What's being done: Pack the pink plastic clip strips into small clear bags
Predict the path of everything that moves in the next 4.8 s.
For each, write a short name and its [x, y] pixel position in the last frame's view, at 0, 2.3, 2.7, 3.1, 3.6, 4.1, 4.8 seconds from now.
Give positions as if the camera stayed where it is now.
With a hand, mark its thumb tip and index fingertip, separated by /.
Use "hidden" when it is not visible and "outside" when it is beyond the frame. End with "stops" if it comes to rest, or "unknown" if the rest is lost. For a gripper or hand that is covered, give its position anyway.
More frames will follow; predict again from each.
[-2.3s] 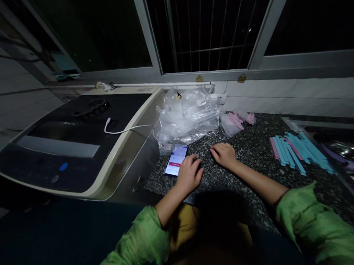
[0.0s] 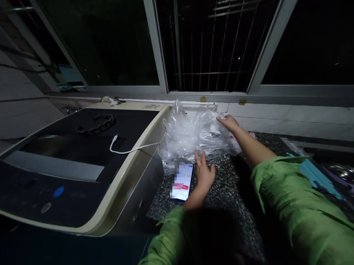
large clear plastic bag: [211, 132] [263, 155] [266, 192] [243, 174] [247, 179] [244, 178] [244, 180]
left hand: [212, 166]/[204, 153] [209, 168]/[212, 166] [204, 199]/[212, 193] [200, 195]/[205, 184] [223, 180]/[218, 183] [230, 184]/[220, 184] [235, 190]/[224, 188]
right hand: [216, 118]/[222, 118] [309, 161]/[313, 166] [291, 177]/[292, 179] [298, 185]/[292, 183] [294, 197]/[293, 202] [300, 204]/[296, 206] [297, 197]/[294, 196]

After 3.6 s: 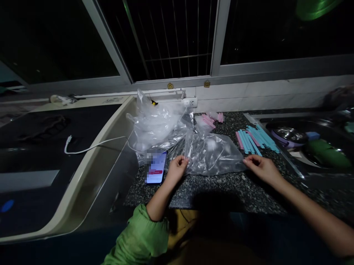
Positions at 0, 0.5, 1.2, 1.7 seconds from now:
large clear plastic bag: [212, 154] [208, 153] [209, 155] [220, 179]
left hand: [190, 159]/[187, 162] [191, 160]/[187, 162] [194, 164]/[190, 164] [182, 192]/[176, 196]
right hand: [243, 159]/[244, 163] [247, 163]/[246, 165] [247, 159]/[247, 159] [277, 179]/[275, 181]

